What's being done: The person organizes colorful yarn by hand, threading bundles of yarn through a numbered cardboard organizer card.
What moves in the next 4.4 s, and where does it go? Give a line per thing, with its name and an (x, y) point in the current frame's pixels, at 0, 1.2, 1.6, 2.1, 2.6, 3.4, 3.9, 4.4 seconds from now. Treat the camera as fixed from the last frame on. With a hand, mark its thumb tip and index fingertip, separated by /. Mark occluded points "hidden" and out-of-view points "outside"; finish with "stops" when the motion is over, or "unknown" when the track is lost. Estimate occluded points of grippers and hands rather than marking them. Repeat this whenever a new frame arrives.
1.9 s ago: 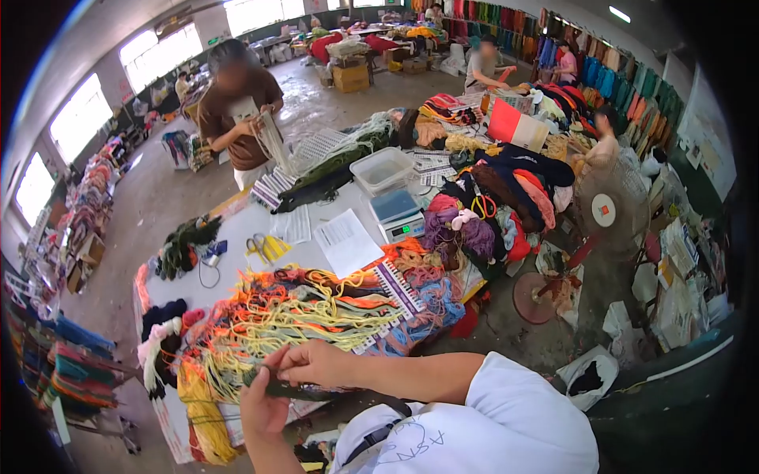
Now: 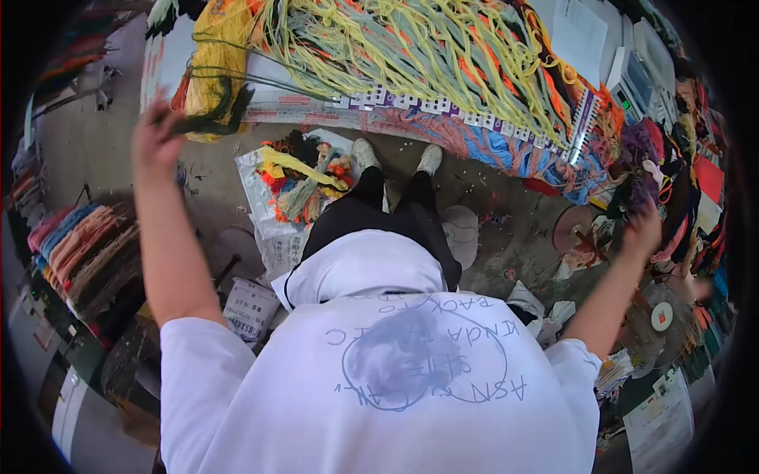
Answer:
dark green yarn bundle: (211, 114) (281, 95) (280, 92) (292, 82) (240, 83) (245, 74) (217, 69) (262, 83)
left hand: (159, 102)/(167, 87) (367, 99)/(365, 105) (335, 88)/(339, 89) (366, 93)/(361, 86) (204, 51)/(197, 54) (221, 57)/(275, 33) (223, 67)/(251, 40) (162, 82)/(163, 85)
right hand: (645, 207)/(645, 193) (374, 100)/(375, 99) (383, 103)/(385, 92) (372, 95)/(373, 88) (385, 97)/(386, 89) (275, 82)/(271, 78) (268, 75)/(260, 76) (612, 135)/(607, 131)

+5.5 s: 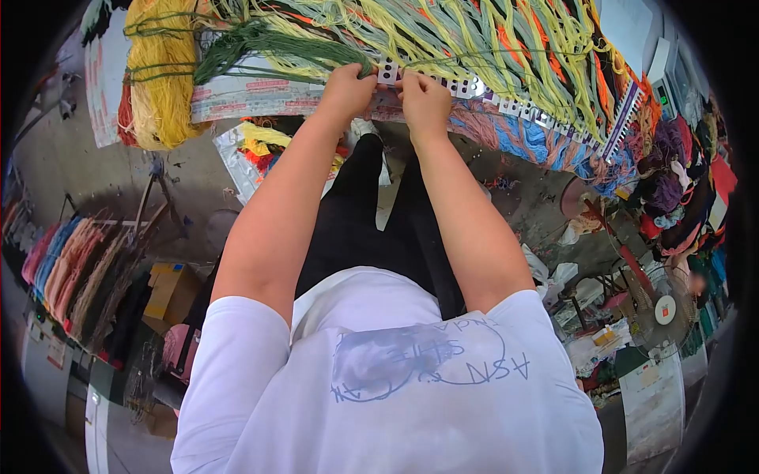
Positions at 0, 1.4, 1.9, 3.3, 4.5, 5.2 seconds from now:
dark green yarn bundle: (285, 50) (276, 46) (225, 60) outside (333, 370) (200, 52)
left hand: (378, 77)/(381, 76) (361, 75)/(379, 68) (170, 58)/(183, 53) unknown
right hand: (401, 75)/(400, 75) (401, 75)/(405, 70) (409, 72)/(410, 63) outside/(567, 471) (704, 299)/(697, 310) (622, 158)/(617, 149)

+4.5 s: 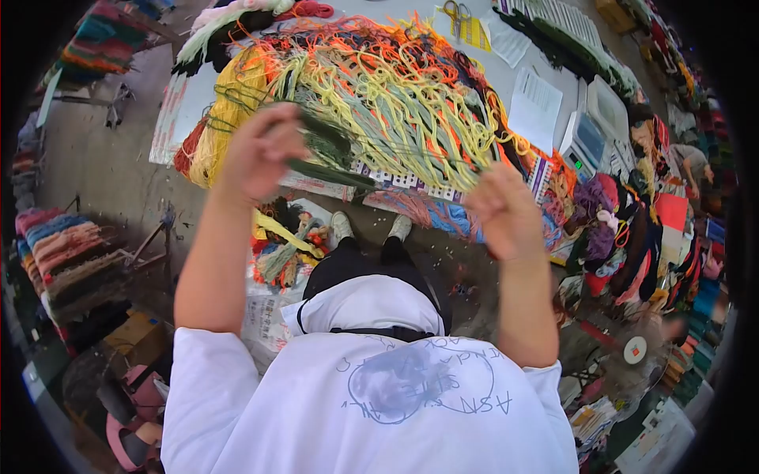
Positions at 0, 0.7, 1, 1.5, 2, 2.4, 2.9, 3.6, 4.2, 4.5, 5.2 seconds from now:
dark green yarn bundle: (323, 145) (277, 123) (304, 143) (300, 146) (310, 155) (310, 157) (310, 153) (305, 149) (319, 154) (311, 149) (284, 124)
left hand: (285, 110)/(290, 118) (314, 127)/(315, 129) (344, 170)/(343, 164) (305, 140)/(304, 136) (373, 178)/(372, 177) (376, 175)/(375, 176) (342, 162)/(346, 162) (337, 157)/(340, 154) (373, 173)/(367, 167) (307, 140)/(303, 138) (274, 79)/(275, 84)
right hand: (495, 172)/(496, 179) (512, 201)/(511, 198) (387, 171)/(388, 172) (385, 172)/(386, 173) (382, 173)/(385, 175) (379, 181)/(379, 177) (388, 181)/(388, 173) (389, 177)/(390, 174) (385, 173)/(385, 168) (391, 173)/(392, 168) (390, 172)/(392, 169)

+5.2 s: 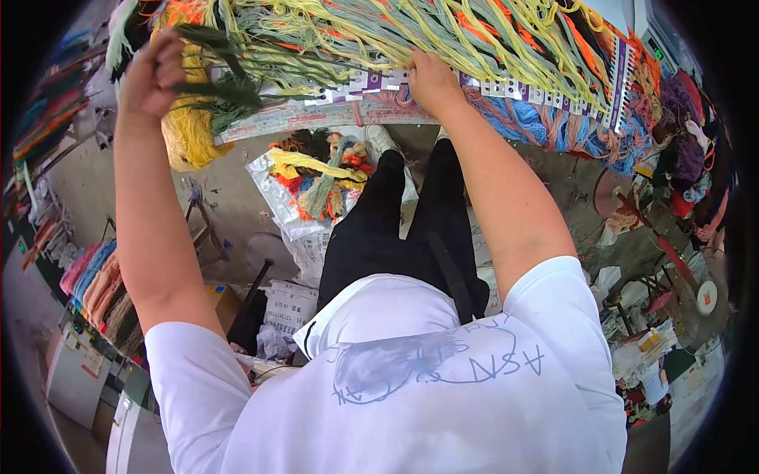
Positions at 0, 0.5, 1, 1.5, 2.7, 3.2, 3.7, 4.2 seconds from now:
dark green yarn bundle: (216, 73) (169, 105) (138, 224) (79, 267) (238, 68) (299, 45) (308, 52) (308, 55)
left hand: (166, 34)/(170, 39) (117, 66)/(137, 55) (75, 185)/(140, 113) (68, 304)/(66, 200) (96, 119)/(94, 130) (402, 84)/(398, 84) (400, 79)/(399, 78) (394, 77)/(393, 79)
right hand: (413, 71)/(415, 65) (343, 93)/(340, 76) (155, 226)/(163, 212) (102, 295)/(129, 293) (682, 197)/(683, 207) (442, 80)/(444, 78) (415, 76)/(417, 74) (414, 86)/(412, 78)

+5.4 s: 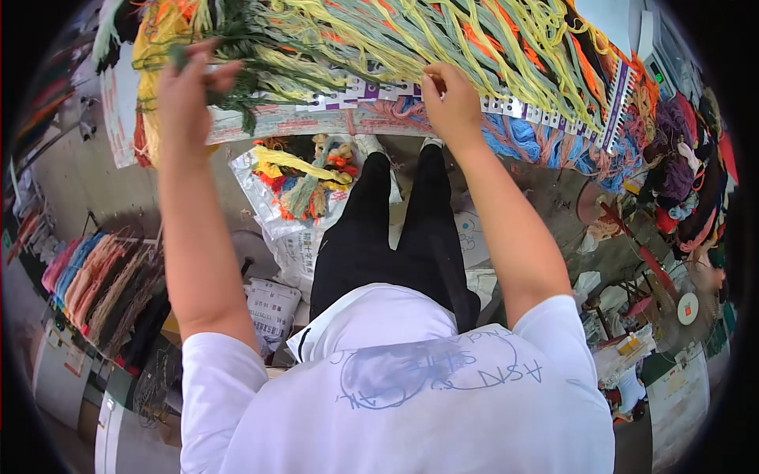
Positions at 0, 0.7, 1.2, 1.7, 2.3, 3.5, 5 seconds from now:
dark green yarn bundle: (231, 65) (347, 108) (323, 110) (331, 90) (262, 47) (318, 56) (368, 78)
left hand: (204, 50)/(207, 47) (348, 79)/(406, 75) (326, 87)/(373, 79) (357, 83)/(390, 81) (138, 72)/(138, 75) (423, 91)/(421, 94) (384, 65)/(429, 66)
right hand: (425, 79)/(429, 71) (369, 115)/(365, 104) (376, 115)/(364, 104) (400, 115)/(383, 109) (632, 164)/(635, 177) (440, 104)/(439, 96) (400, 96)/(397, 98)

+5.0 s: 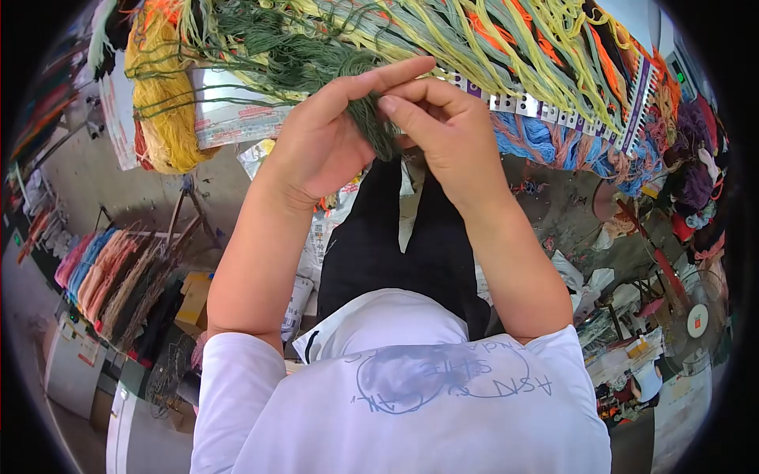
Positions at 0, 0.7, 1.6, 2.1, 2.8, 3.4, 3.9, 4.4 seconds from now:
dark green yarn bundle: (350, 85) (336, 85) (320, 60) (331, 66) (336, 65) (266, 65) (364, 87) (345, 87)
left hand: (366, 71)/(423, 67) (372, 85)/(407, 86) (420, 91)/(423, 86) (440, 91)/(441, 93) (431, 94)/(453, 88) (174, 55)/(180, 44) (376, 77)/(436, 71) (365, 83)/(420, 82)
right hand: (388, 105)/(386, 107) (401, 95)/(387, 101) (509, 92)/(508, 91) (452, 98)/(454, 95) (472, 96)/(473, 90) (469, 84)/(470, 79) (394, 122)/(395, 116) (412, 112)/(406, 113)

